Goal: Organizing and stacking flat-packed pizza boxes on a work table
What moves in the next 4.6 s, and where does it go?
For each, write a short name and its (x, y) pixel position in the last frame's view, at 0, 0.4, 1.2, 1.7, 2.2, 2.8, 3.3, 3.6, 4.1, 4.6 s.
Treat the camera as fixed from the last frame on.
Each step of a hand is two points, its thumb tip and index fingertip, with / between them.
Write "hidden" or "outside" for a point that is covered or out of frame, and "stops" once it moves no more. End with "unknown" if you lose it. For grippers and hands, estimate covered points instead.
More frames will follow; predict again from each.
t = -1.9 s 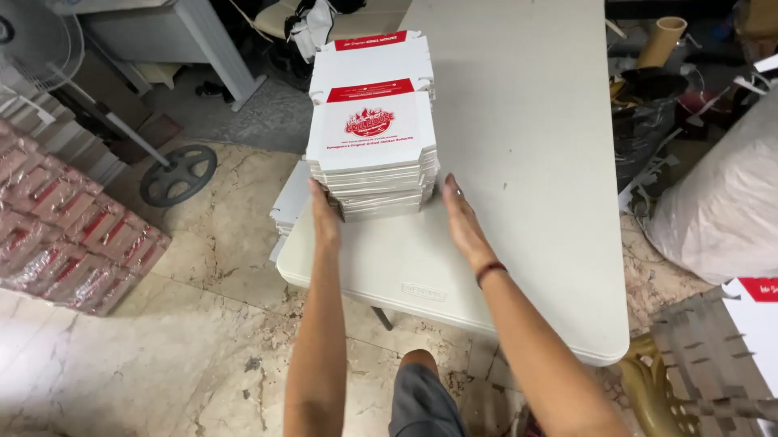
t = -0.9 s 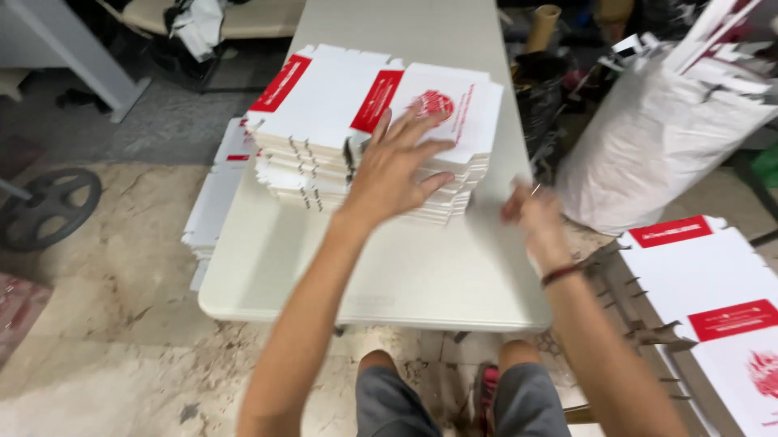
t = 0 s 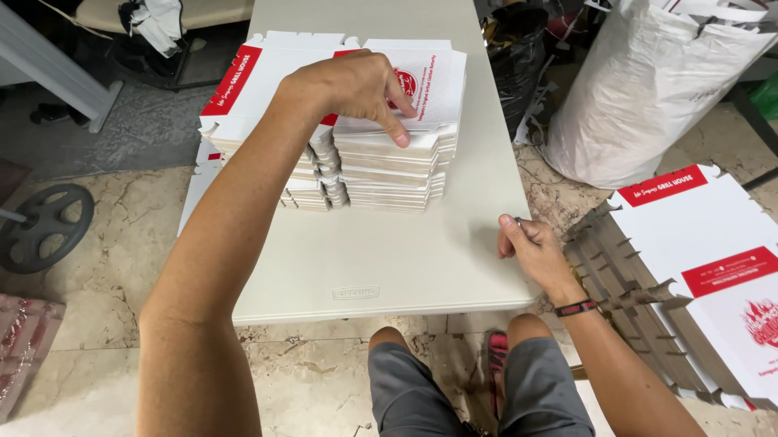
thin bunch of flat pizza boxes: hidden hidden hidden hidden hidden hidden hidden (331, 83) (379, 123) (467, 284)
left hand: (403, 148)/(409, 120) (401, 143)/(405, 118) (402, 144)/(406, 119) (401, 148)/(404, 121) (401, 154)/(405, 121) (403, 153)/(403, 122) (402, 143)/(403, 122) (402, 142)/(401, 121) (450, 193)/(453, 172) (412, 183)/(394, 110)
right hand: (502, 218)/(507, 258) (507, 215)/(504, 256) (517, 211)/(504, 257) (519, 210)/(505, 258) (521, 209)/(506, 256) (524, 209)/(510, 255) (523, 208)/(507, 257) (523, 207)/(507, 256) (632, 160)/(527, 155) (635, 330)/(634, 315)

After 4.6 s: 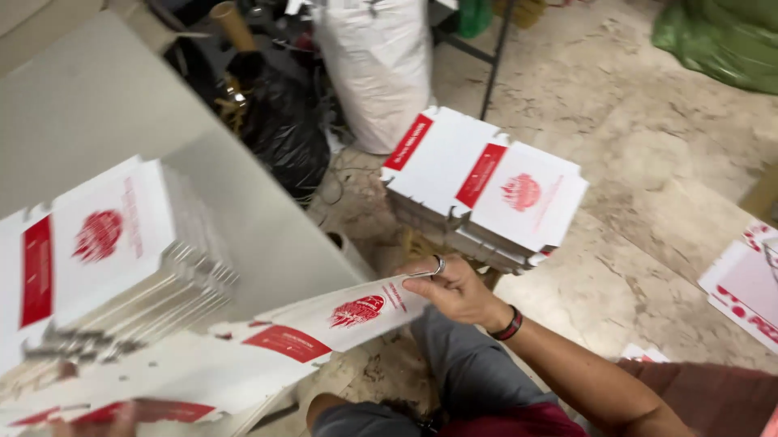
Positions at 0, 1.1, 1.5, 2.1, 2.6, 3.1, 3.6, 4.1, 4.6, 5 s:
thin bunch of flat pizza boxes: (243, 358) (483, 177) (476, 184) (479, 179) (475, 181) (477, 182) (478, 178) (484, 169) (478, 176) (478, 175)
left hand: (152, 304)/(54, 273) (390, 202)/(381, 143) (381, 190)/(380, 170) (408, 153)/(403, 150) (390, 195)/(379, 164) (391, 202)/(383, 170) (391, 166)/(396, 169) (398, 168)/(399, 170) (497, 255)/(495, 269) (510, 251)/(505, 264)
right hand: (400, 283)/(390, 276) (595, 167)/(603, 162) (566, 168)/(574, 182) (564, 181)/(586, 213) (479, 127)/(488, 124) (467, 132)/(481, 131) (592, 226)/(591, 233) (598, 158)/(611, 179) (540, 158)/(563, 167) (531, 160)/(560, 172)

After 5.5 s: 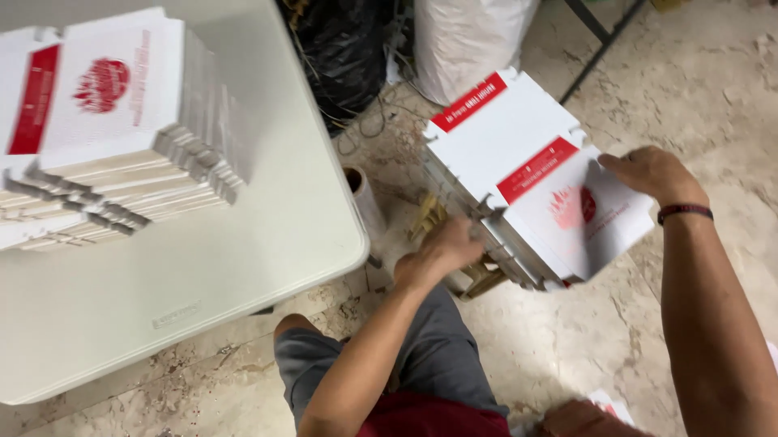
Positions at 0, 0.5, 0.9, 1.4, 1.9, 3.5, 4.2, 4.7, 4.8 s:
thin bunch of flat pizza boxes: (537, 171) (536, 174) (536, 173) (538, 176) (509, 184) stops
thick bunch of flat pizza boxes: hidden hidden hidden hidden hidden hidden (184, 245) (189, 296) (153, 270)
left hand: (483, 236)/(480, 255) (413, 143)/(414, 125) (420, 138)/(423, 140) (453, 127)/(449, 129) outside unknown
right hand: (602, 158)/(622, 181) (534, 92)/(545, 93) (531, 102)/(546, 107) (534, 102)/(548, 112) (248, 90)/(275, 94) (238, 138)/(250, 128) (276, 282)/(292, 252) (247, 288)/(250, 245) (243, 259)/(238, 203)

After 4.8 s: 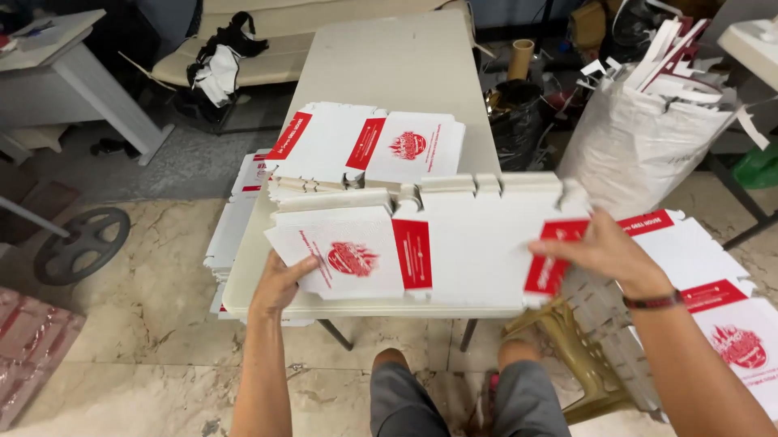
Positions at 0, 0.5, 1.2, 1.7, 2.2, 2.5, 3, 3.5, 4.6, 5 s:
thick bunch of flat pizza boxes: (428, 245) (412, 236) (435, 242) outside (461, 434) outside outside outside outside outside
left hand: (326, 263)/(316, 235) (340, 261)/(313, 218) (351, 276)/(335, 278) outside (359, 421)/(363, 402) (365, 416)/(354, 407) (411, 382)/(429, 383) (383, 373)/(393, 407) (381, 391)/(390, 423) (381, 391)/(389, 423)
right hand: (519, 254)/(524, 219) (489, 228)/(520, 174) (517, 211)/(543, 221) (538, 380)/(526, 384) (454, 357)/(491, 362) (445, 387)/(481, 379) (426, 411)/(449, 393) (530, 378)/(514, 366) outside/(498, 412) outside/(499, 412)

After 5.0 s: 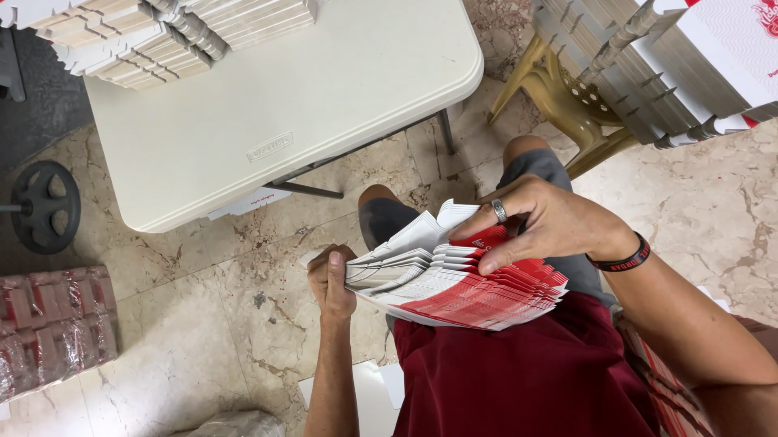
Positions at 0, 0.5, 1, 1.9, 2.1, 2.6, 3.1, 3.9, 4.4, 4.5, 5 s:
thick bunch of flat pizza boxes: (444, 274) (439, 274) (434, 273) (430, 269) stops
left hand: (331, 254)/(357, 275) (332, 251)/(358, 273) (332, 252)/(357, 273) (336, 248)/(358, 271) (340, 248)/(349, 272) (340, 248)/(352, 269) (341, 248)/(353, 269) stops
right hand: (478, 273)/(451, 238) (472, 291)/(446, 248) (470, 264)/(444, 235) (466, 240)/(442, 239) (465, 273)/(440, 240) (469, 276)/(442, 236) (466, 228)/(436, 237) (456, 244)/(436, 232) (462, 282)/(438, 247) (462, 278)/(439, 247) (461, 271)/(440, 242)

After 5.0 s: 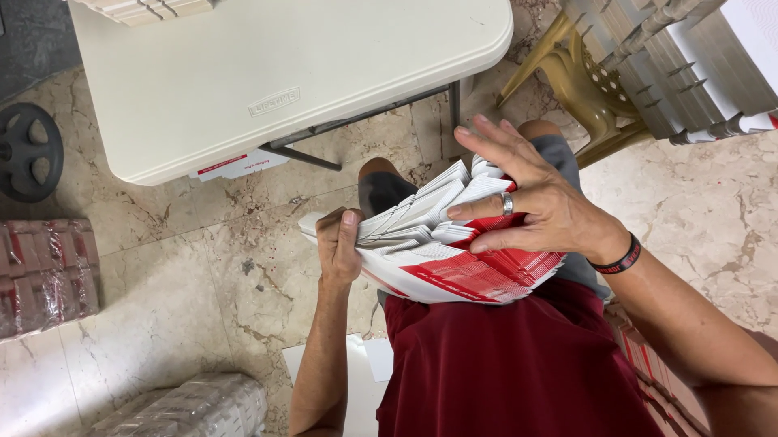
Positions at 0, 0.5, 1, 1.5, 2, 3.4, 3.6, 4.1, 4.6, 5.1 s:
thick bunch of flat pizza boxes: (438, 240) (431, 241) (431, 241) (429, 240) (432, 240) (427, 246) stops
right hand: (471, 246)/(453, 214) (465, 220)/(445, 211) (463, 269)/(444, 226) (455, 217)/(435, 220) (456, 267)/(438, 219) (447, 238)/(432, 225) (447, 232)/(428, 222) (442, 269)/(427, 230) (446, 255)/(432, 230) (444, 257)/(431, 233)

